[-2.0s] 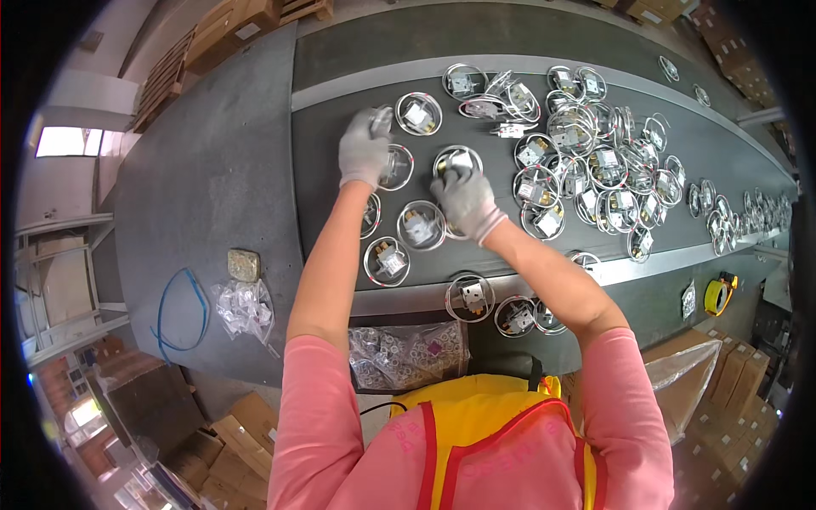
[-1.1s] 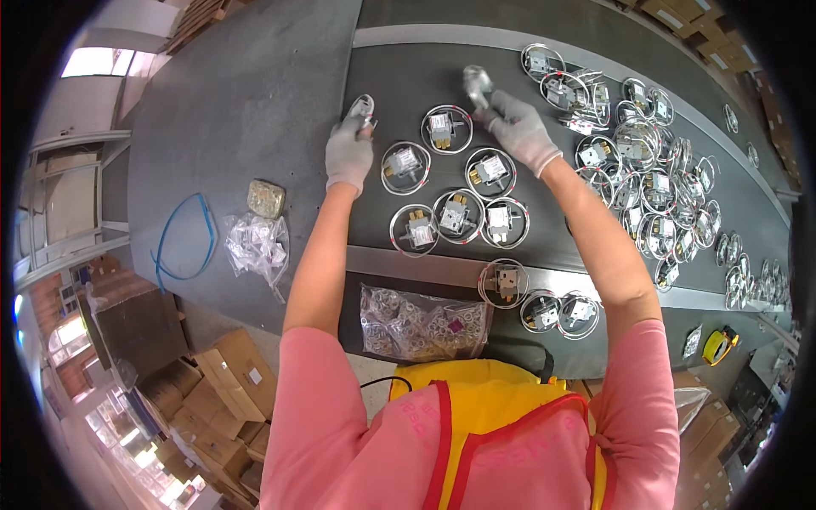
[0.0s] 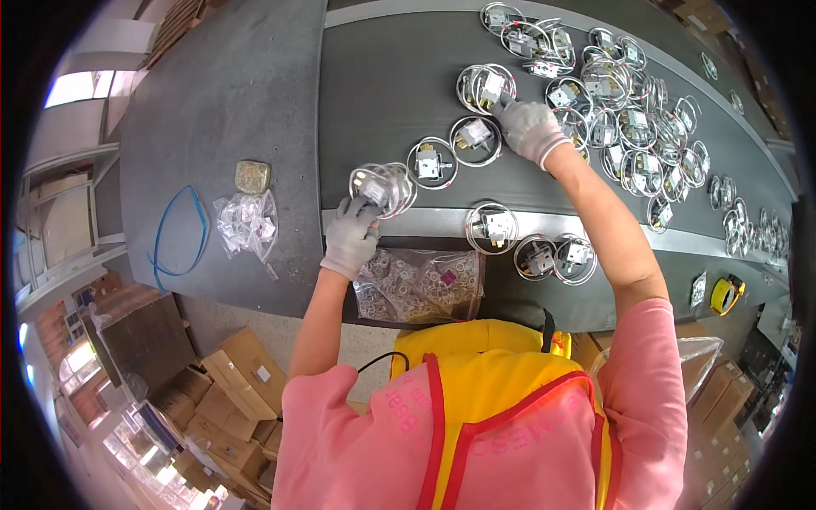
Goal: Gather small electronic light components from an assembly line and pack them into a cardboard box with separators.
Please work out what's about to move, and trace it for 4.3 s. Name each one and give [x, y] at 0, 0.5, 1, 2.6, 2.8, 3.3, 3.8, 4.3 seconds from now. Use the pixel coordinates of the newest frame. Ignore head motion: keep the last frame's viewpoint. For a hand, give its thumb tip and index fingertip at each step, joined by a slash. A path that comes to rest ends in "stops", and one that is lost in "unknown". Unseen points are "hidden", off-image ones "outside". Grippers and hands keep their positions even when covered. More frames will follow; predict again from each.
bunch of silver coiled components: [380, 190] [373, 190] [392, 95] [384, 167] [376, 157] [504, 214] [562, 193] [614, 188]
bunch of silver coiled components: [486, 88] [472, 139] [472, 177] [542, 164] [552, 181] [652, 281] [642, 333] [655, 357]
left hand: [373, 223]/[376, 211] [355, 215]/[354, 209] [406, 120]/[404, 114] [402, 194]/[395, 183] [390, 180]/[385, 169] [512, 250]/[508, 233] [566, 225]/[561, 213] [599, 211]/[612, 203]
right hand: [509, 123]/[500, 114] [489, 167]/[488, 160] [468, 206]/[474, 199] [501, 186]/[527, 194] [535, 192]/[543, 198] [641, 288]/[636, 285] [628, 340]/[628, 335] [639, 364]/[639, 356]

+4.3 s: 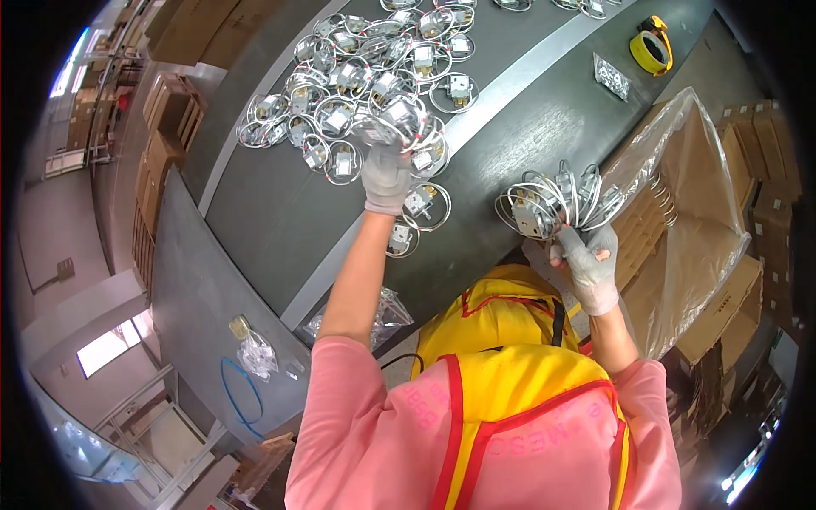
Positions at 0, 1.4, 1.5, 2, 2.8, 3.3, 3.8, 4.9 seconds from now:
bunch of silver coiled components: [393, 125] [496, 119] [537, 125] [640, 209] [619, 160] [618, 161] [624, 167] hidden
bunch of silver coiled components: [558, 204] [655, 243] [672, 248] [657, 222] [646, 216] [634, 217] [642, 216] [662, 214]
left hand: [404, 152]/[402, 137] [485, 141]/[487, 122] [527, 152]/[531, 130] [641, 223]/[642, 209] [619, 168]/[620, 149] [615, 166]/[614, 147] [607, 181]/[616, 162] [488, 211]/[481, 187]
right hand: [561, 227]/[557, 218] [644, 258]/[657, 250] [664, 257]/[681, 245] [660, 220]/[659, 223] [657, 227]/[657, 226] [658, 240]/[654, 237] [637, 216]/[652, 212] [689, 161]/[692, 153]

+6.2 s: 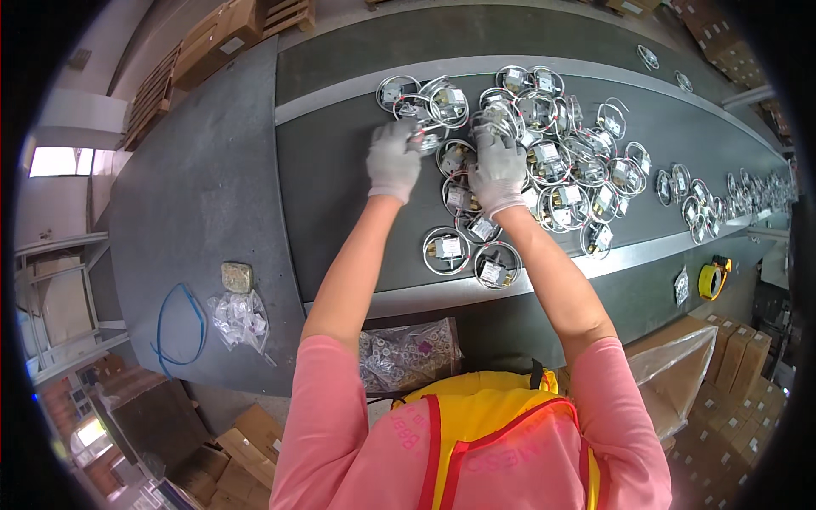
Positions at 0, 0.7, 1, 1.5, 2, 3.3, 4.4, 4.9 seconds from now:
bunch of silver coiled components: hidden hidden hidden hidden hidden [346, 206] [302, 182] [320, 194]
silver coiled component: hidden [332, 243] [313, 225] [315, 206] [311, 243] [298, 245] stops
left hand: [418, 139]/[413, 127] [340, 226]/[339, 224] [348, 215]/[343, 204] [365, 218]/[347, 189] [328, 249]/[333, 243] [324, 198]/[333, 186] [301, 192]/[293, 186] [325, 225]/[323, 207]
right hand: [472, 162]/[478, 134] [417, 182]/[410, 161] [412, 176]/[406, 151] [397, 199]/[381, 158] [401, 176]/[397, 140] [374, 187]/[347, 174] [378, 136]/[379, 135] [406, 91]/[412, 78]

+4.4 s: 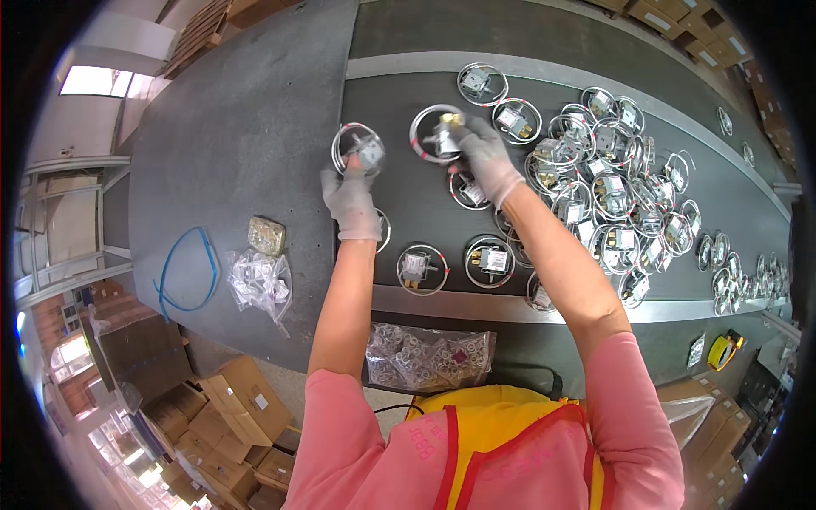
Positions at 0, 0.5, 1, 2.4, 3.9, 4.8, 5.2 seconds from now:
bunch of silver coiled components: [360, 150] [375, 167] [358, 146] [381, 161] [388, 165] [388, 115] [380, 123]
bunch of silver coiled components: [482, 84] [477, 85] [466, 122] [479, 101] [478, 141] [506, 131] [500, 129]
left hand: [356, 161]/[348, 153] [374, 202]/[376, 183] [376, 170]/[372, 157] [397, 178]/[393, 174] [394, 178]/[398, 172] [420, 140]/[406, 127] [408, 136]/[398, 127]
right hand: [456, 123]/[455, 122] [490, 84]/[498, 72] [474, 150]/[470, 141] [489, 117]/[490, 107] [492, 151]/[496, 155] [504, 138]/[507, 148] [505, 149]/[514, 154]

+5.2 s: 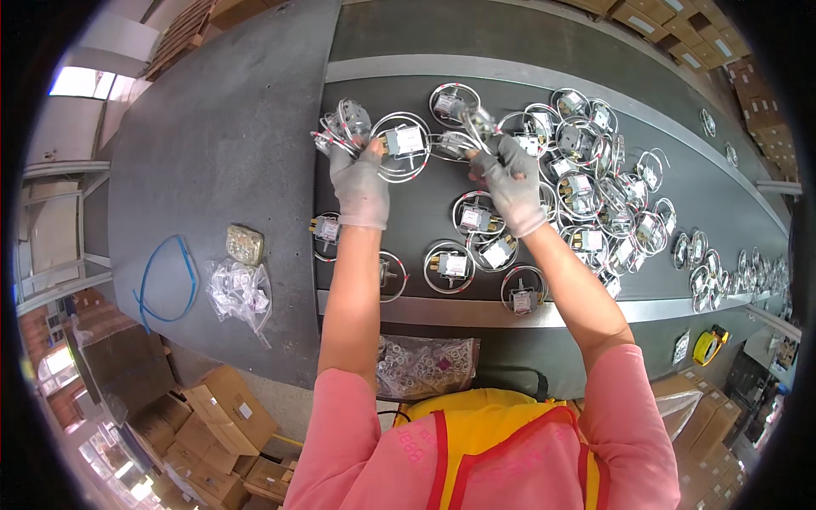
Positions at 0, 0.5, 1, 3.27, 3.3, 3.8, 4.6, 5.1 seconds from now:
bunch of silver coiled components: [349, 129] [378, 134] [343, 140] [368, 164] [366, 162] [390, 120] [363, 133] [344, 146]
bunch of silver coiled components: [468, 133] [462, 132] [462, 143] [473, 144] [475, 144] [471, 160] [442, 197] [459, 87]
left hand: [377, 141]/[367, 132] [388, 147]/[385, 136] [375, 140]/[368, 141] [366, 173]/[367, 176] [359, 171]/[362, 174] [401, 149]/[390, 126] [394, 151]/[389, 136] [360, 155]/[358, 153]
right hand: [473, 152]/[482, 156] [466, 132]/[475, 126] [466, 148]/[470, 144] [487, 142]/[479, 148] [483, 148]/[478, 155] [480, 155]/[476, 166] [460, 171]/[451, 186] [450, 92]/[451, 93]

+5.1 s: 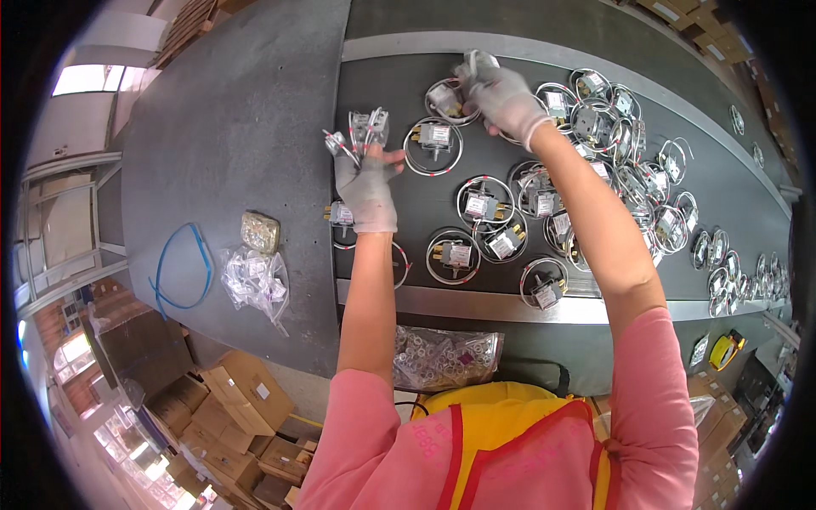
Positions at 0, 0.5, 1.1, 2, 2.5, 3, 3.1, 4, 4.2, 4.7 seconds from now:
bunch of silver coiled components: [358, 135] [420, 160] [309, 256] [398, 262] [354, 255] [506, 297] [592, 321] [621, 391] [622, 385] [625, 380]
bunch of silver coiled components: [478, 73] [471, 65] [394, 124] [438, 162] [453, 233] [646, 365] [667, 398] [608, 429] stops
left hand: [376, 143]/[374, 142] [421, 191]/[424, 183] [319, 274]/[322, 266] [413, 288]/[406, 277] [379, 273]/[374, 273] [507, 327]/[505, 323] [573, 356]/[575, 352] [616, 399]/[620, 394] [614, 397]/[617, 391] [626, 377]/[629, 367]
right hand: [470, 78]/[470, 78] [472, 91]/[475, 86] [409, 154]/[400, 146] [446, 205]/[457, 196] [466, 265]/[469, 252] [608, 385]/[621, 376] [637, 408]/[649, 401] [612, 419]/[608, 417] [614, 411]/[611, 409] [599, 437]/[599, 434]

